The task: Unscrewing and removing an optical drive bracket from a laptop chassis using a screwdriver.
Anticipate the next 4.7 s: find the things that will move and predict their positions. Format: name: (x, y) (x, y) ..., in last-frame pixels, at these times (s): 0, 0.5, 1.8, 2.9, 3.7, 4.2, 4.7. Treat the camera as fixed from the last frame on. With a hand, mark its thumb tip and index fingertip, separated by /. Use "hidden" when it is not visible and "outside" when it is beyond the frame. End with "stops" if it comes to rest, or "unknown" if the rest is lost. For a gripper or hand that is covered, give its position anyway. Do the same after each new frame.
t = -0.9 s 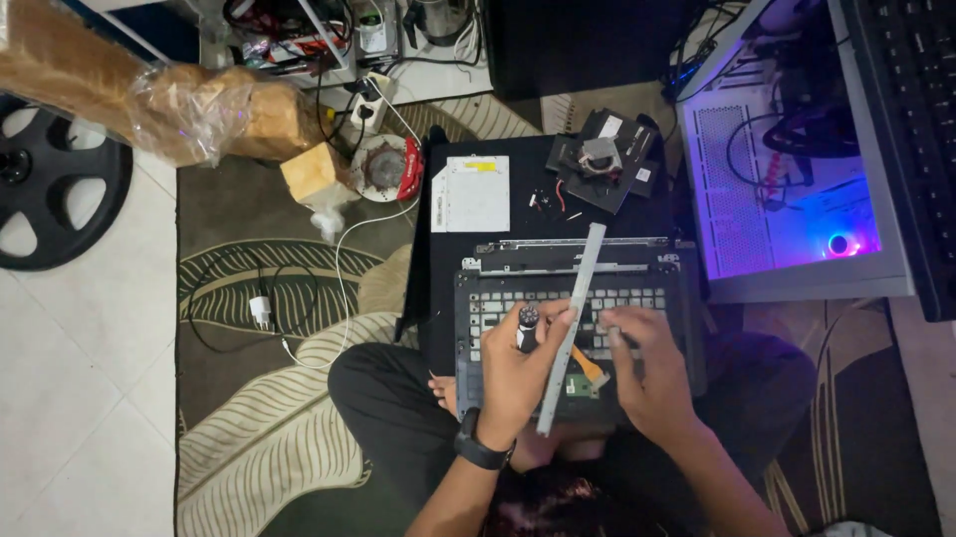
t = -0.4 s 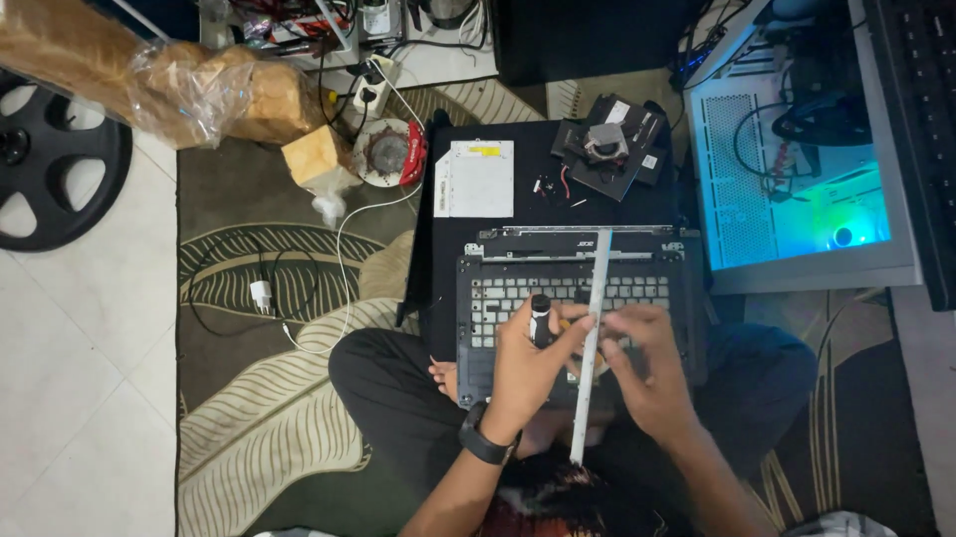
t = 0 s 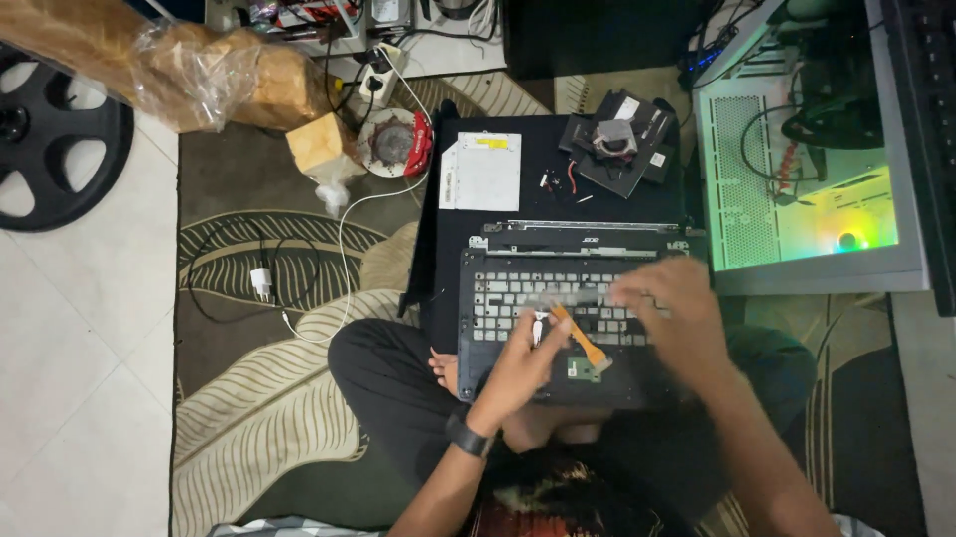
long silver strip: (586, 298) (594, 223) stops
black and white screwdriver: (538, 328) (568, 358) (552, 354) stops
left hand: (566, 321)/(559, 332) (573, 370)/(580, 352) (545, 299)/(544, 280) (537, 223)/(532, 221) (534, 226)/(527, 223) (536, 221)/(531, 220) (587, 221)/(581, 221)
right hand: (616, 298)/(612, 294) (585, 225)/(582, 223) (585, 227)/(592, 229) (660, 227)/(662, 223) (660, 231)/(661, 225) (661, 230)/(666, 227) (609, 221)/(610, 220)

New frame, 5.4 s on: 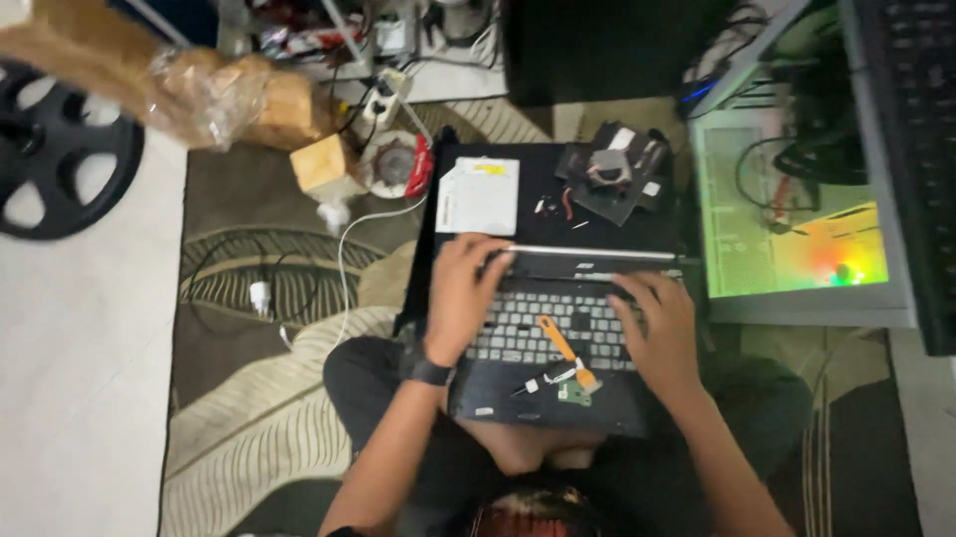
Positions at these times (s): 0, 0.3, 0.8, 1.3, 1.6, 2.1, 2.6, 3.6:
black and white screwdriver: (545, 379) (545, 379) (561, 365) (584, 364) (597, 357) (583, 359) (707, 359) (722, 278)
small orange brush: (568, 352) (568, 352) (568, 352) (568, 352) (578, 341) (558, 372) stops
left hand: (509, 257)/(509, 248) (466, 295)/(464, 270) (464, 300)/(447, 273) (460, 396)/(447, 397) (463, 402)/(465, 401) (458, 398)/(460, 400) (394, 383)/(389, 381) (401, 365)/(394, 357)
right hand: (615, 299)/(615, 275) (543, 388)/(545, 347) (560, 372)/(558, 358) (573, 367)/(576, 357) (587, 361)/(585, 357) (579, 376)/(589, 326) (691, 370)/(699, 335) (707, 278)/(751, 256)

